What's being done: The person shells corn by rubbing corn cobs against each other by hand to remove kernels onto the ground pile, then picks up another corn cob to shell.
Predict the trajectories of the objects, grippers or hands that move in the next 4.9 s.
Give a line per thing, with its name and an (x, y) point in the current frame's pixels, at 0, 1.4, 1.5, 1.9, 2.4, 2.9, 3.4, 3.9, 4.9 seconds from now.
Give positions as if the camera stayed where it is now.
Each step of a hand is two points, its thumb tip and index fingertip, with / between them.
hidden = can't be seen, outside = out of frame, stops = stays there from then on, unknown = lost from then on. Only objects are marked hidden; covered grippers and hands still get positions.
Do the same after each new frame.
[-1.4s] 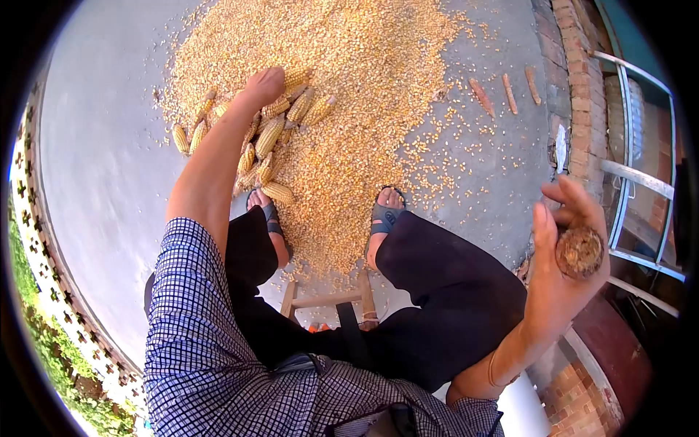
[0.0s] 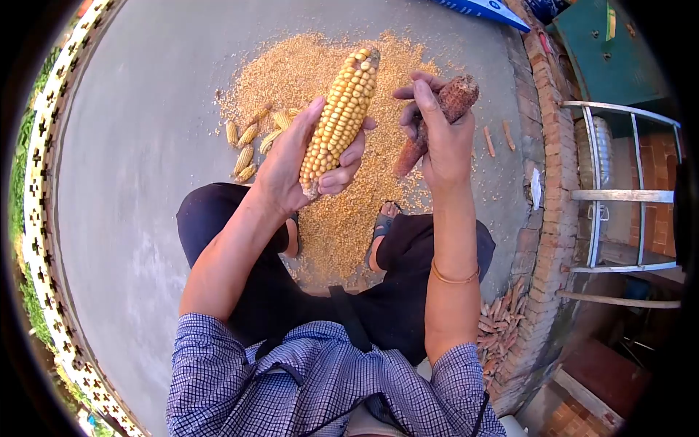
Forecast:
yellow ear of corn: (341, 118) (360, 123) (361, 121) (361, 123) (383, 140) (378, 139) (378, 146) (371, 159) (392, 151)
bare reddish-brown corn cob: (437, 122) (425, 124) (426, 123) (411, 121) (434, 126) (423, 126) (437, 126) (412, 131) (445, 126)
left hand: (316, 97)/(372, 123) (363, 142)/(367, 130) (365, 147)/(363, 130) (368, 150)/(352, 116) (389, 171)/(379, 148) (387, 157)/(371, 138) (373, 131)/(393, 158) (387, 187)/(388, 167) (399, 190)/(393, 160)
right hand: (420, 84)/(413, 77) (389, 109)/(385, 80) (388, 110)/(384, 82) (380, 97)/(382, 83) (414, 89)/(408, 104) (396, 96)/(392, 96) (427, 83)/(413, 93) (382, 125)/(394, 109) (420, 98)/(415, 103)

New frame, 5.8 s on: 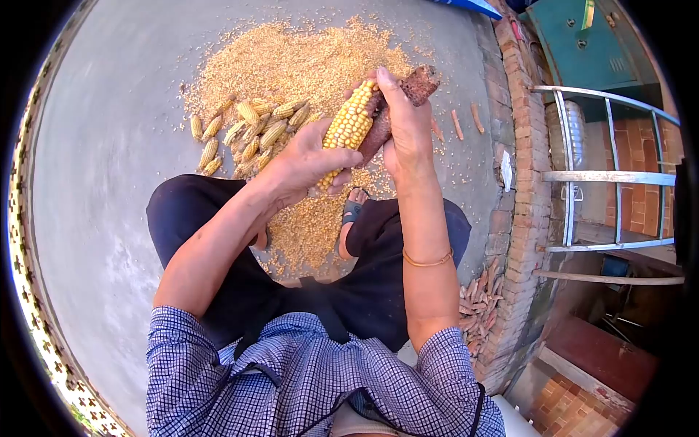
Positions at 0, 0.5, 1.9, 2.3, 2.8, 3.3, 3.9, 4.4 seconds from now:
yellow ear of corn: (349, 126) (347, 134) (352, 123) (352, 113) (346, 111) (360, 131) (354, 112) (337, 147)
bare reddish-brown corn cob: (398, 114) (391, 98) (405, 99) (388, 115) (391, 107) (420, 107) (405, 110) (372, 97)
left hand: (364, 154)/(361, 142) (362, 167)/(362, 146) (367, 153)/(366, 137) (337, 144)/(333, 101) (339, 151)/(332, 120) (348, 168)/(345, 131) (349, 123)/(354, 131) (337, 110)/(346, 124)
right hand: (380, 74)/(373, 78) (363, 79)/(369, 82) (383, 66)/(382, 81) (385, 69)/(378, 72) (391, 67)/(379, 73) (402, 80)/(397, 89) (405, 64)/(392, 68) (340, 83)/(396, 55)

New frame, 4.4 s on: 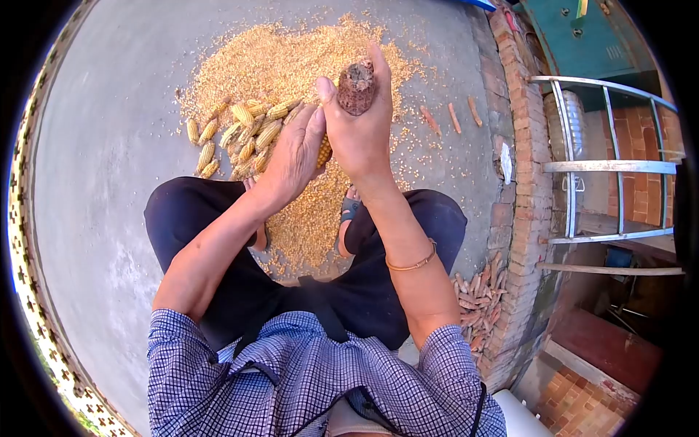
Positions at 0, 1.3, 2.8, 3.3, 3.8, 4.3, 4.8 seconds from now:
yellow ear of corn: (324, 144) (337, 108) (332, 102) (334, 103) (351, 119) (329, 107) (333, 118)
bare reddish-brown corn cob: (356, 92) (375, 105) (368, 104) (377, 102) (407, 93) (371, 101) (373, 108)
left hand: (321, 106)/(333, 120) (332, 110)/(332, 121) (336, 117)/(317, 105) (319, 97)/(332, 117) (349, 121)/(355, 146) (336, 125)/(311, 118) (334, 139)/(312, 122)
right hand: (323, 80)/(379, 47) (362, 63)/(349, 67) (344, 71)/(340, 71) (370, 56)/(361, 62) (390, 63)/(381, 78) (363, 55)/(352, 58) (358, 78)/(354, 82)

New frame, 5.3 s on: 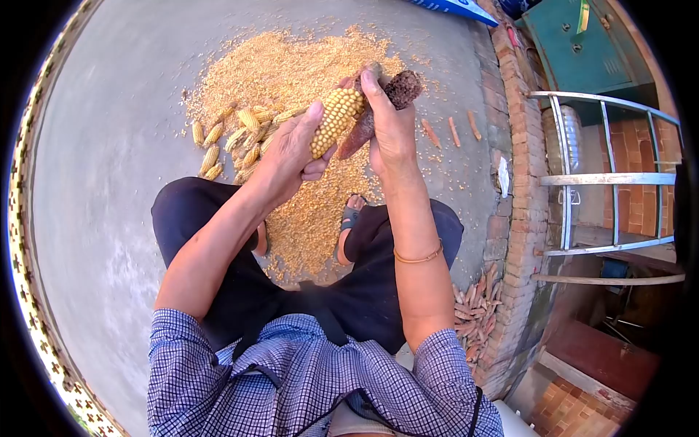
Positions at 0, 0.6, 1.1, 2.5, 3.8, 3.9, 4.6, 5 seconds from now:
yellow ear of corn: (339, 113) (341, 125) (348, 117) (328, 105) (345, 128) (348, 124) (344, 124) (344, 114)
bare reddish-brown corn cob: (380, 111) (392, 100) (385, 114) (399, 106) (388, 102) (389, 100) (385, 98) (363, 107)
left hand: (317, 98)/(337, 131) (324, 107)/(347, 138) (345, 129)/(332, 125) (309, 95)/(331, 121) (337, 121)/(353, 129) (333, 110)/(355, 128) (336, 106)/(354, 141) (331, 103)/(343, 127)
right hand: (366, 73)/(358, 78) (368, 72)/(364, 82) (366, 80)/(361, 87) (374, 72)/(381, 68) (364, 80)/(378, 78) (363, 76)/(366, 77) (360, 77)/(370, 80) (332, 87)/(373, 73)

